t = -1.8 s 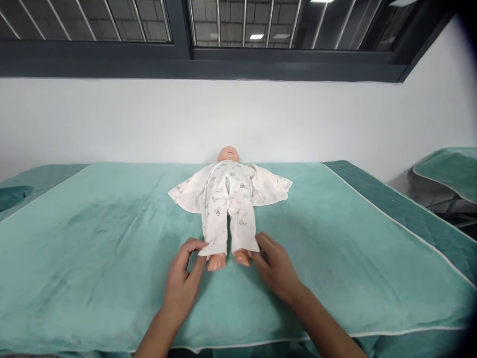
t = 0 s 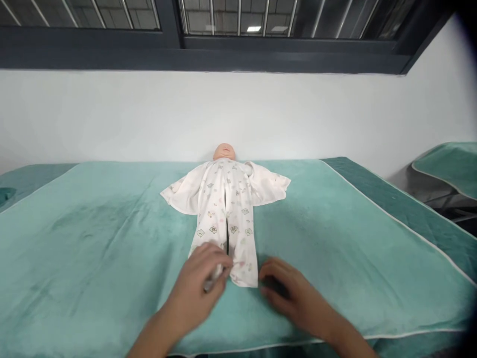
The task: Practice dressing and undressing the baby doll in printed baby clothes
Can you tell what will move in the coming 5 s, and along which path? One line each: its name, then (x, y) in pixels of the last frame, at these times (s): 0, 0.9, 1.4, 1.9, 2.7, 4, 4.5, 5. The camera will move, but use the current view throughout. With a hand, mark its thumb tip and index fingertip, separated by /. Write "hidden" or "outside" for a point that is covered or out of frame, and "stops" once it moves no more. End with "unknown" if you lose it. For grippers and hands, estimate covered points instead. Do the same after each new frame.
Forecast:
printed baby pants: (226, 219) (224, 229) stops
left hand: (223, 265)/(232, 264) (170, 198)/(168, 194) (178, 202)/(178, 204) (224, 193)/(227, 199) (220, 158)/(222, 161) (222, 154)/(222, 156) (222, 156)/(220, 154) (218, 161)/(221, 164)
right hand: (267, 281)/(263, 281) (280, 190)/(285, 187) (259, 174)/(257, 175) (246, 168)/(247, 176) (223, 160)/(229, 164) (223, 157)/(223, 159) (219, 162)/(222, 158) (220, 163)/(223, 162)

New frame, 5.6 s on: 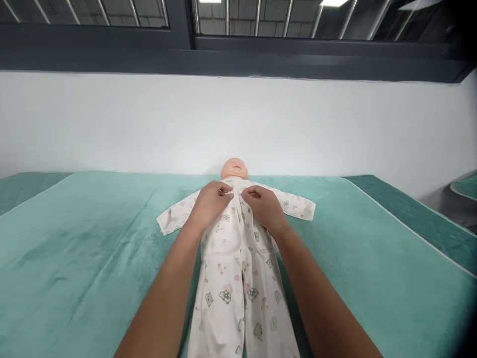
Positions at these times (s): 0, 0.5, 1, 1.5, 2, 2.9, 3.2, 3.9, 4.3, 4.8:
left hand: (232, 193)/(233, 191) (241, 191)/(238, 195) (241, 191)/(240, 189) (241, 191)/(237, 190) (238, 194)/(235, 190) (241, 211)/(241, 214) (243, 211)/(240, 213) (237, 218)/(238, 219) (182, 225)/(174, 209) (150, 222)/(157, 214)
right hand: (244, 195)/(243, 198) (245, 189)/(244, 192) (245, 190)/(243, 192) (239, 196)/(240, 194) (237, 206)/(239, 196) (247, 209)/(245, 217) (246, 212)/(243, 214) (251, 212)/(247, 201) (282, 212)/(290, 197) (312, 204)/(312, 198)

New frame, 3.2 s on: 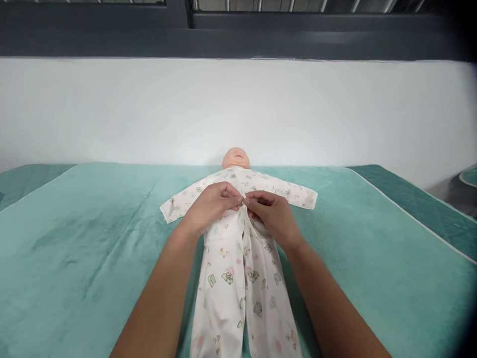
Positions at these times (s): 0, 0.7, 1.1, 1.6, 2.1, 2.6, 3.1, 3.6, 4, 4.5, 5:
baby doll: (239, 211) (239, 211) (239, 211) (239, 211) (239, 211) (239, 211) (244, 223) (246, 223) (246, 223) (245, 222) (248, 227)
printed baby shirt: (241, 201) (241, 201) (239, 201) (239, 201) (240, 201) (241, 203) (241, 203) (241, 203) (241, 203) (243, 206) (248, 218)
printed baby pants: (244, 291) (244, 291) (244, 291) (244, 291) (244, 291) (243, 279) (243, 286) (245, 293) (256, 319) (254, 311) outside
left hand: (243, 198)/(240, 200) (237, 205)/(238, 206) (183, 213)/(176, 198) (153, 210)/(159, 203) (180, 212)/(183, 196) (212, 256)/(215, 238) (206, 259)/(211, 235) outside/(233, 344) (199, 352)/(212, 337) (212, 246)/(213, 227) outside/(181, 328)
right hand: (247, 199)/(244, 201) (251, 199)/(247, 188) (283, 200)/(291, 186) (313, 193)/(314, 187) (283, 206)/(287, 189) (279, 247)/(273, 231) (288, 256)/(275, 239) outside outside (277, 241)/(273, 220) outside/(342, 315)

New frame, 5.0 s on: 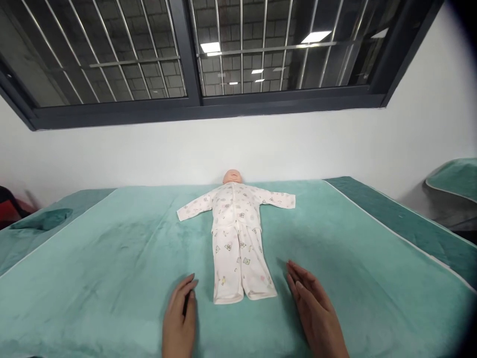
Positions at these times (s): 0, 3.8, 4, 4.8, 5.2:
bundle of white clothes with teal prints: hidden (228, 313) (195, 293) (295, 259) (336, 245)
right hand: (299, 280)/(295, 265) (220, 340)/(210, 290) (189, 339)/(201, 250) unknown

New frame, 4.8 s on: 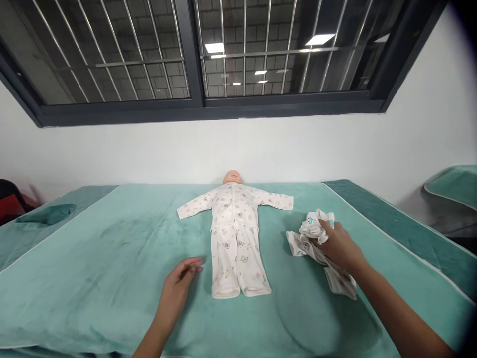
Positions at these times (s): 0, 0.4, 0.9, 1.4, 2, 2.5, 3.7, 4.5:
bundle of white clothes with teal prints: (291, 258) (331, 246) stops
left hand: (195, 265)/(200, 261) (193, 262)/(199, 261) (195, 259)/(202, 260) (213, 206)/(218, 204) (226, 189)/(232, 184) (226, 189)/(233, 182) (227, 195)/(234, 189) (232, 199)/(235, 199)

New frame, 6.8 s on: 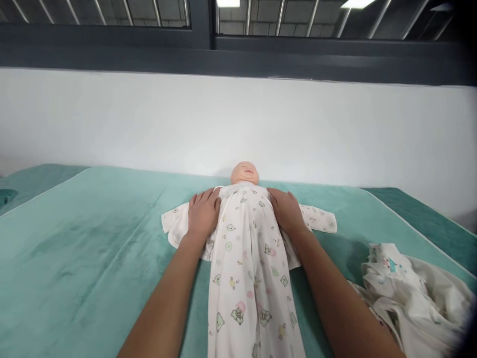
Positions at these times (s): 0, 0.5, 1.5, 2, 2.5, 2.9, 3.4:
baby doll: (247, 229) (242, 224) (257, 234) (250, 231) (246, 227) (256, 224) (250, 223)
printed baby shirt: (246, 221) (240, 222) (221, 231) (214, 230) (208, 230) (283, 226) (286, 225)
left hand: (217, 199)/(221, 190) (203, 199)/(207, 195) (196, 209)/(203, 201) (202, 207)/(202, 194) (190, 212)/(191, 199) (275, 200)/(276, 198) (276, 202)/(278, 200)
right hand: (275, 196)/(267, 191) (264, 190)/(259, 184) (229, 192)/(230, 192) (213, 199)/(214, 196) (262, 192)/(256, 183) (297, 204)/(289, 193) (296, 197)/(290, 201)

